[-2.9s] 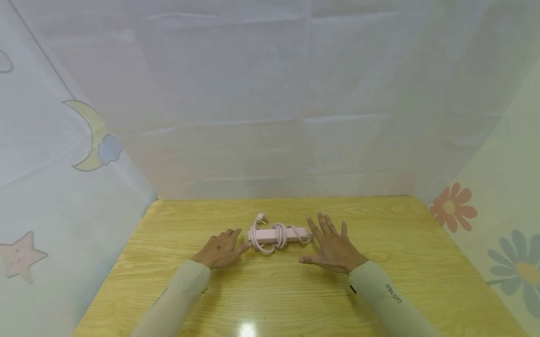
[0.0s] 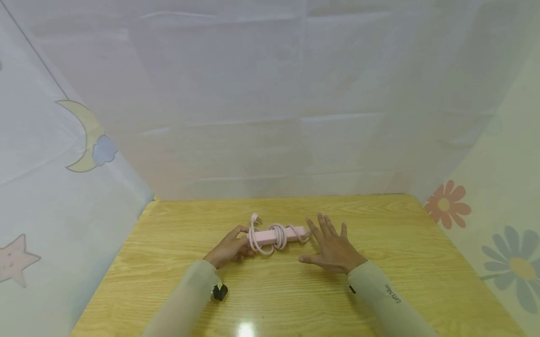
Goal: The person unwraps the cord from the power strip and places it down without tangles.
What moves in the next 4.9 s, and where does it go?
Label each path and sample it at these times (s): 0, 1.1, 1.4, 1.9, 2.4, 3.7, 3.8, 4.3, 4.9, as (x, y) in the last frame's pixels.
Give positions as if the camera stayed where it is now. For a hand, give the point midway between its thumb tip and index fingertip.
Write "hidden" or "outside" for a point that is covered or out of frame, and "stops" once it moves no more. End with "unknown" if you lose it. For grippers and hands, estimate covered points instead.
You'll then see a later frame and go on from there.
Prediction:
pink power strip with cord: (278, 235) (279, 239) (280, 240) (281, 242) (279, 241) (268, 227) (268, 226) stops
left hand: (258, 237) (260, 240) (260, 243) (263, 245) (261, 247) (246, 235) stops

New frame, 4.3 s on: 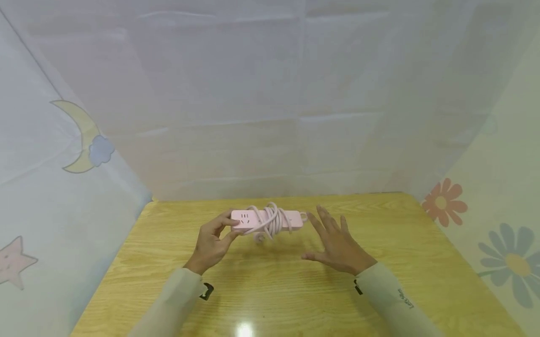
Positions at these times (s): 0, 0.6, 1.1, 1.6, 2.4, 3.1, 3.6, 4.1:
pink power strip with cord: (267, 220) (270, 223) (274, 225) (275, 228) (278, 230) (276, 233) (276, 234) (276, 238)
left hand: (244, 230) (246, 233) (249, 236) (249, 238) (251, 240) (249, 235) (250, 236) (256, 224)
right hand: (311, 235) (309, 227) (301, 229) (303, 234) (306, 236) (307, 239) (306, 240) (306, 244)

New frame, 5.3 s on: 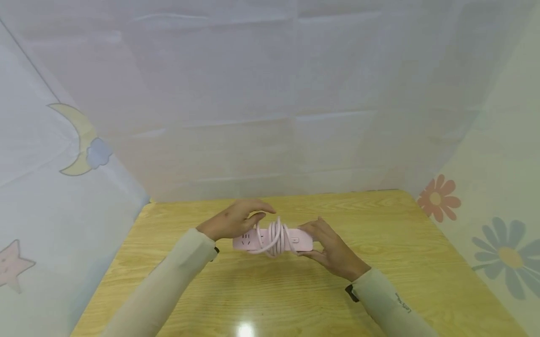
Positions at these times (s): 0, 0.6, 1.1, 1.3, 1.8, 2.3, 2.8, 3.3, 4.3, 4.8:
pink power strip with cord: (273, 240) (274, 241) (274, 244) (274, 244) (275, 242) (276, 239) (278, 236) (279, 234) (280, 230) (281, 229)
left hand: (276, 216) (283, 225) (280, 228) (280, 229) (274, 218) (269, 212) (268, 212) (264, 215) (263, 221) (260, 227)

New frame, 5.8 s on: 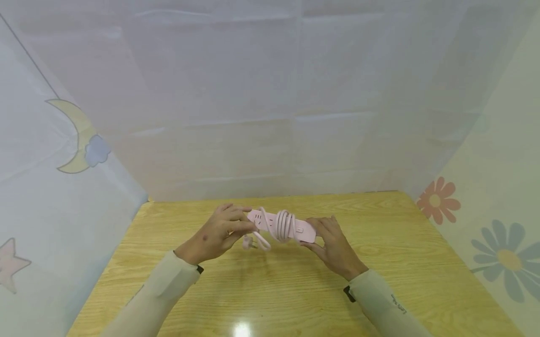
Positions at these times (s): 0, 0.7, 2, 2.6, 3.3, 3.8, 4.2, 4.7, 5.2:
pink power strip with cord: (282, 226) (283, 222) (284, 217) stops
left hand: (258, 235) (258, 241) (260, 257) (263, 260) (267, 267) (270, 270) (271, 276) (272, 281) (273, 281)

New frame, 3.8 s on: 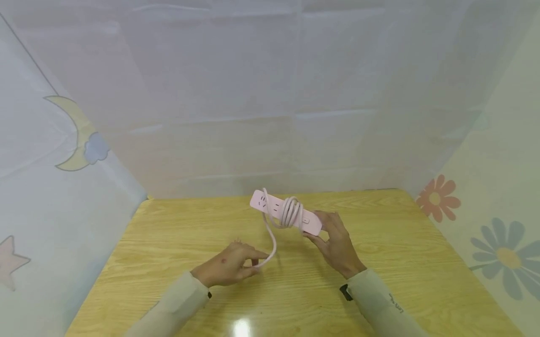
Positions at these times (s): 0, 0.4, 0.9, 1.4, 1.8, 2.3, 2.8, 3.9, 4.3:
left hand: (270, 267) (271, 274) (271, 279) (273, 279) (278, 275) (275, 274) (268, 264) (258, 248) (257, 244)

